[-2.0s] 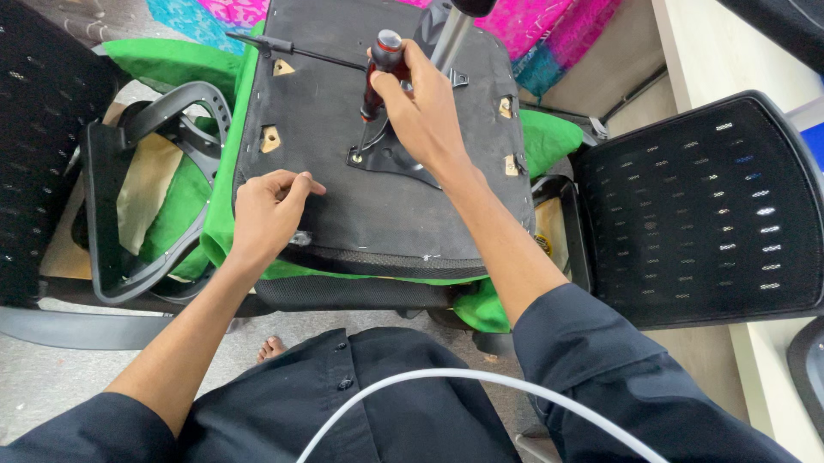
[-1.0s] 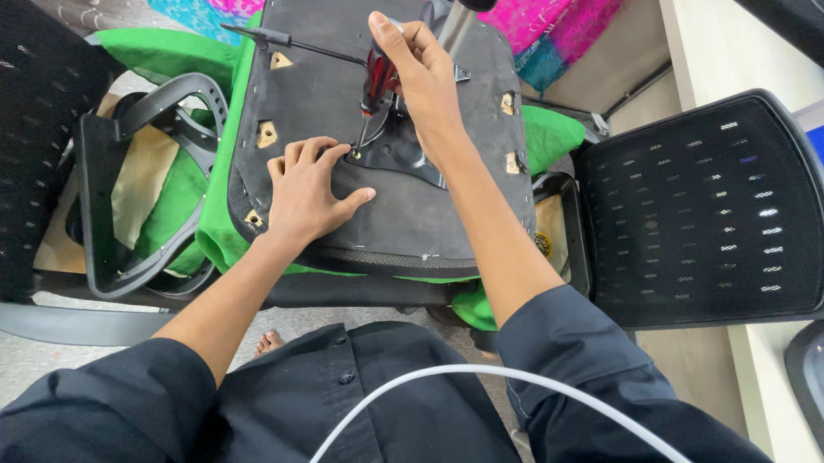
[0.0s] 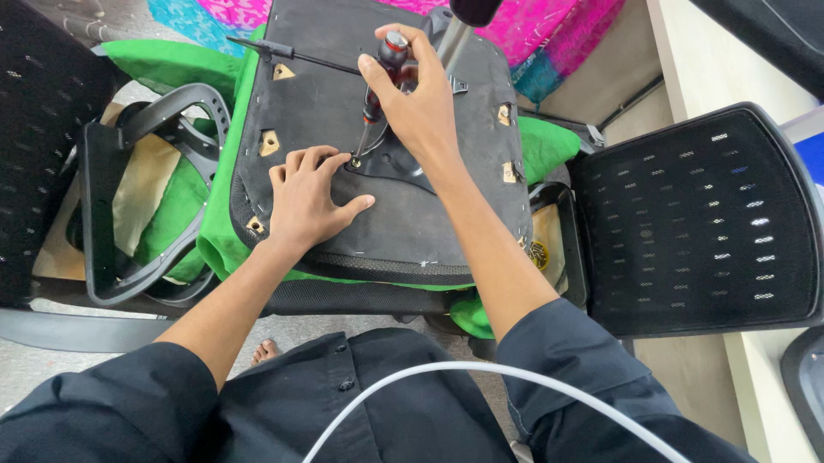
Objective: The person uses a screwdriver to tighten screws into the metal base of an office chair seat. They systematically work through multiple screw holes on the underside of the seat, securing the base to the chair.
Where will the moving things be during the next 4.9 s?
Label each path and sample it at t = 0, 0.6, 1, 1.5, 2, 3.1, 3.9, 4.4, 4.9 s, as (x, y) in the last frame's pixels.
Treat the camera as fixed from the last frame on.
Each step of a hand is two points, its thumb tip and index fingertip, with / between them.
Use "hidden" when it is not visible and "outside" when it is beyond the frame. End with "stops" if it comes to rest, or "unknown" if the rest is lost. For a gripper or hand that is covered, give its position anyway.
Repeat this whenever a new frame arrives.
right hand: (366, 68)/(380, 39) (363, 72)/(380, 31) (366, 74)/(381, 44) (371, 70)/(387, 43) (366, 70)/(379, 47) (378, 81)/(388, 36) stops

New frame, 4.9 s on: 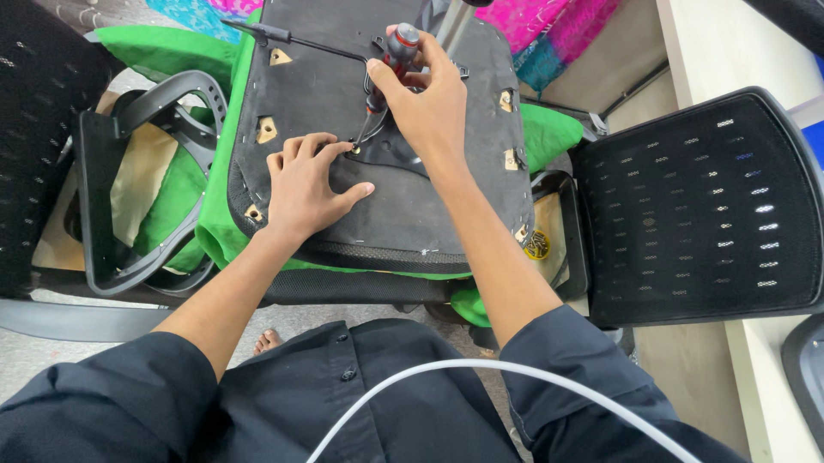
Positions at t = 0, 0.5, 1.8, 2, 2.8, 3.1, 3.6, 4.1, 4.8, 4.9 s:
red and black screwdriver: (381, 87) (374, 87) (387, 88) (383, 88) (391, 92) (388, 88) (389, 91) (393, 95) (427, 117) (432, 137)
left hand: (367, 192)/(349, 150) (367, 193)/(349, 150) (368, 193)/(349, 149) (367, 193)/(349, 150) (368, 192)/(350, 149) (368, 194)/(349, 150) (367, 193)/(348, 149) (366, 181)/(346, 145) (357, 155)/(359, 143) (354, 157)/(359, 146)
right hand: (376, 67)/(393, 38) (367, 76)/(385, 34) (379, 72)/(392, 45) (374, 69)/(390, 52) (386, 66)/(398, 41) (387, 70)/(398, 34) (396, 60)/(398, 34) (395, 69)/(402, 34) (452, 107)/(469, 79) (467, 128)/(480, 110)

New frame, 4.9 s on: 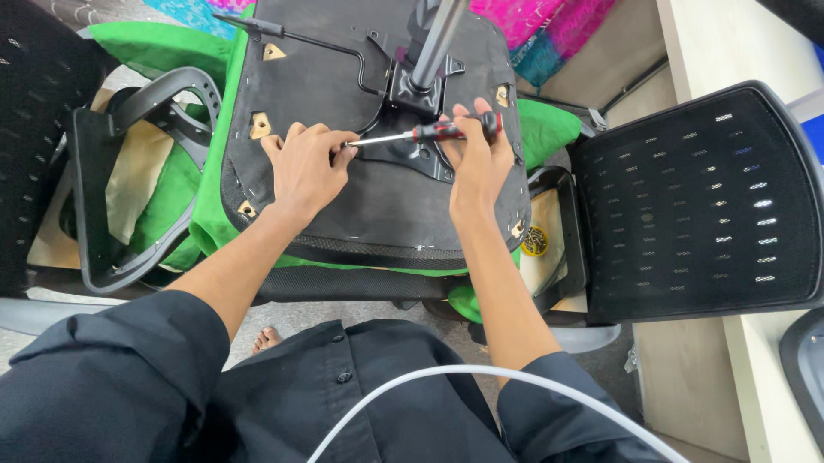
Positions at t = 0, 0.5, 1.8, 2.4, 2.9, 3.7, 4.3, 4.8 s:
red and black screwdriver: (427, 132) (420, 183) (421, 182) (422, 181) (422, 181) (389, 80) (381, 77) (373, 80)
left hand: (349, 154)/(354, 143) (362, 150)/(353, 141) (366, 146)/(348, 114) (360, 151)/(346, 112) (360, 150)/(345, 110) (362, 157)/(342, 120) (357, 159)/(345, 122) (362, 155)/(340, 118)
right hand: (463, 123)/(476, 104) (451, 163)/(457, 153) (452, 161)/(456, 156) (452, 160)/(457, 155) (453, 160)/(457, 155) (382, 58)/(415, 6) (369, 55)/outside (358, 60)/(376, 19)

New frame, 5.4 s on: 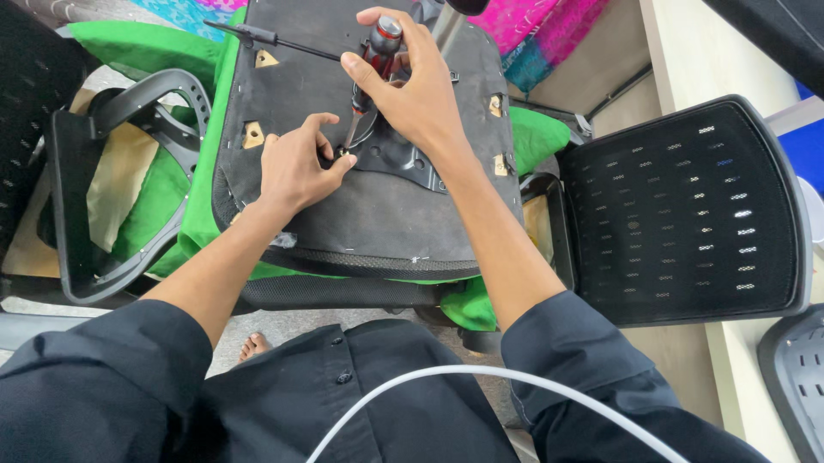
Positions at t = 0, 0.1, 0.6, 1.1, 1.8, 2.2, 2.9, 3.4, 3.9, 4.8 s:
right hand: (356, 69)/(367, 23) (355, 70)/(369, 20) (357, 64)/(372, 16) (351, 57)/(367, 10) (355, 68)/(377, 6) (358, 62)/(370, 16) (364, 63)/(379, 24) (357, 59)/(374, 34) (360, 52)/(373, 37) (372, 76)/(373, 42)

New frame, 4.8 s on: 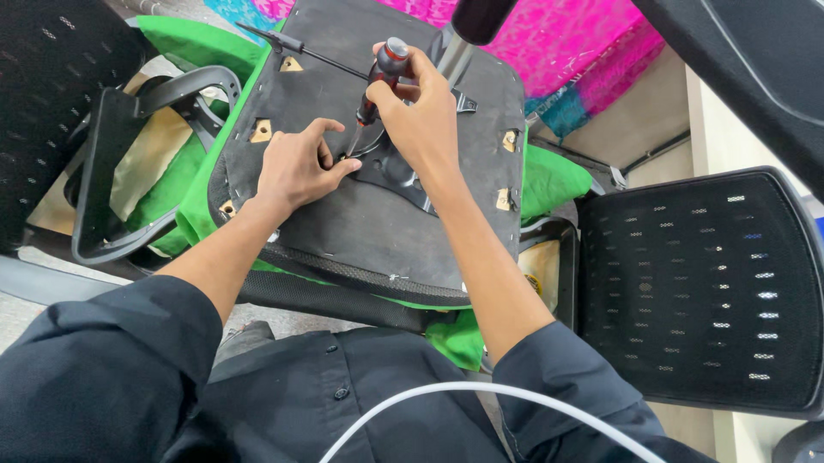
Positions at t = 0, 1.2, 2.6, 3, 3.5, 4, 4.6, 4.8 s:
right hand: (373, 84)/(379, 51) (366, 69)/(375, 32) (368, 74)/(378, 39) (371, 76)/(384, 48) (374, 77)/(391, 43) (372, 78)/(388, 47) (371, 76)/(384, 32) (372, 75)/(387, 40)

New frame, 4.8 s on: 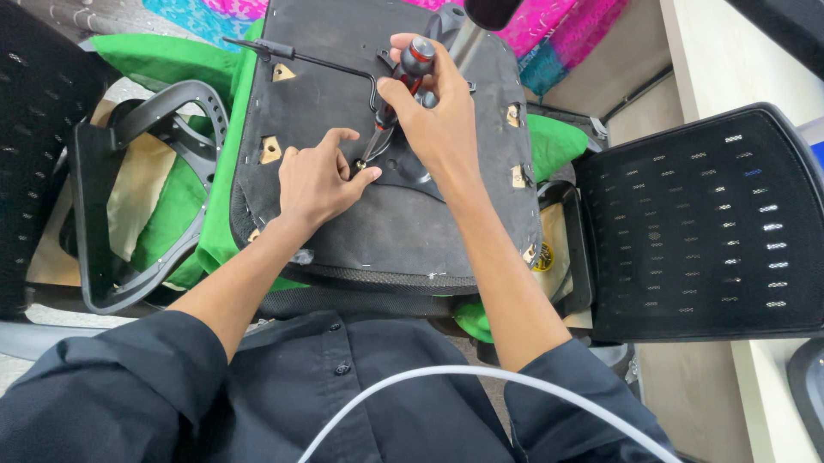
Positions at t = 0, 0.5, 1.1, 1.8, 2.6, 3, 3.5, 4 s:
left hand: (374, 176)/(353, 140) (377, 173)/(351, 138) (373, 176)/(353, 143) (376, 175)/(357, 143) (373, 166)/(353, 138) (373, 169)/(360, 145) (373, 168)/(359, 150) (375, 169)/(367, 154)
right hand: (386, 83)/(397, 45) (396, 85)/(403, 36) (399, 89)/(406, 40) (385, 81)/(406, 38) (389, 83)/(401, 38) (370, 83)/(389, 57) (376, 77)/(393, 52) (410, 85)/(424, 52)

